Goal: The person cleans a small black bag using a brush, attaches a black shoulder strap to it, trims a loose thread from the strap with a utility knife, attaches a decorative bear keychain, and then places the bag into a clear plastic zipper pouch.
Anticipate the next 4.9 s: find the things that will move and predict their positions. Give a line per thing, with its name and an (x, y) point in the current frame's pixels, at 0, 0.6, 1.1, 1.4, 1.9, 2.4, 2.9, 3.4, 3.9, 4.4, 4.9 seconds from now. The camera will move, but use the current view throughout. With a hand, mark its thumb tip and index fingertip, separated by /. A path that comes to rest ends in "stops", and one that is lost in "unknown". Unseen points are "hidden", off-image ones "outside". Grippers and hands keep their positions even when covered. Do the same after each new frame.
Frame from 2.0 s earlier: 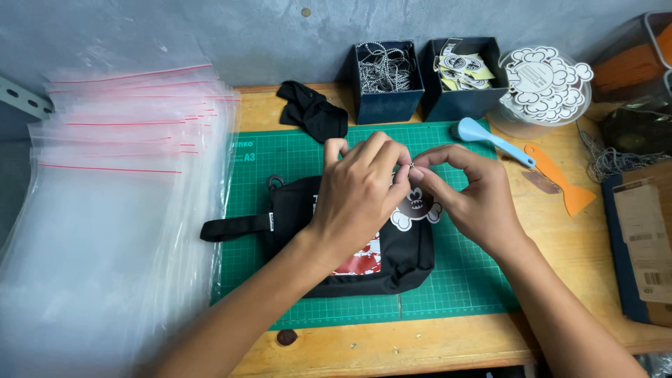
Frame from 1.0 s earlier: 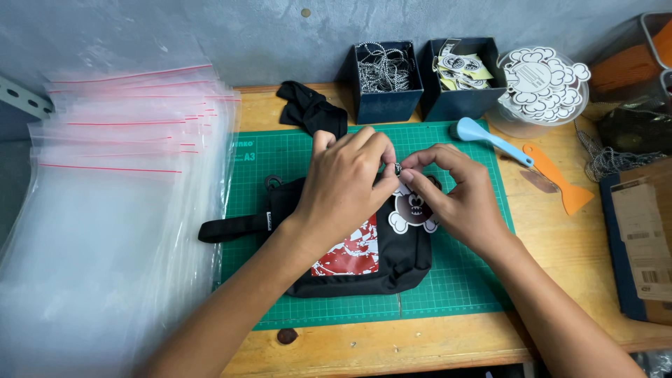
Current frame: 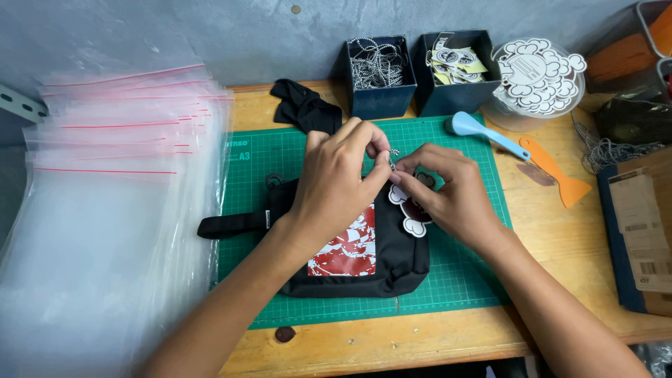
small black bag with red print: (348, 238) (346, 242) (359, 214) (363, 213) (360, 215) (334, 230) (334, 230) (334, 230) (334, 230) (338, 224) (352, 231)
bear and crossbones keychain: (414, 210) (411, 221) (399, 218) (412, 201) (404, 202) stops
clear plastic zipper pouch: (88, 269) (88, 269) (88, 269) (88, 269) (88, 269) (88, 269) (85, 267) (32, 265) (204, 111) (151, 121) (168, 133)
left hand: (386, 156)/(383, 155) (361, 177)/(361, 177) (369, 163)/(363, 156) (378, 147)/(372, 156) (338, 165)/(326, 156) (181, 236)/(161, 251) (111, 282)/(79, 270) (128, 251)/(100, 227) (306, 163)/(285, 161) (214, 146)/(214, 128) (252, 173)/(242, 169)
right hand: (394, 175)/(394, 173) (412, 191)/(400, 169) (417, 195)/(405, 176) (411, 166)/(408, 134) (392, 179)/(390, 155) (279, 188)/(282, 189) (164, 183)/(154, 164) (181, 153)/(182, 149) (287, 182)/(298, 196) (301, 166)/(314, 175) (334, 195)/(340, 186)

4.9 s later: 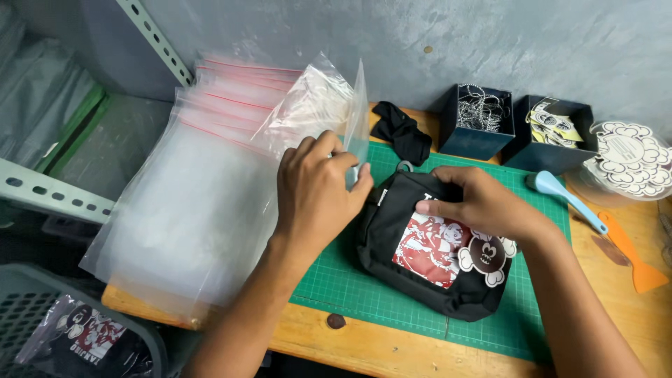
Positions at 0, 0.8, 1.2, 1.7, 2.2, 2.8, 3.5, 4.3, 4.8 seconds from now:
small black bag with red print: (433, 247) (433, 249) (437, 249) (466, 256) (480, 265) (484, 248) (470, 271) (442, 252) (436, 255)
bear and crossbones keychain: (487, 253) (498, 265) (506, 265) (542, 272) hidden hidden hidden hidden hidden
clear plastic zipper pouch: (315, 121) (333, 130) (333, 127) (352, 136) (357, 144) (364, 149) (378, 158) (381, 159) (376, 165)
left hand: (363, 171)/(354, 166) (376, 192)/(388, 179) (376, 188)/(384, 181) (387, 194)/(403, 191) (402, 213)/(407, 203) (398, 229)/(409, 228) (387, 237)/(424, 227) (358, 248)/(361, 245) (359, 257)/(377, 218)
right hand: (419, 212)/(426, 206) (424, 197)/(409, 200) (425, 198)/(412, 199) (440, 216)/(433, 209) (455, 225)/(443, 211) (472, 204)/(449, 182) (439, 226)/(437, 170) (428, 203)/(423, 186) (421, 205)/(417, 185)

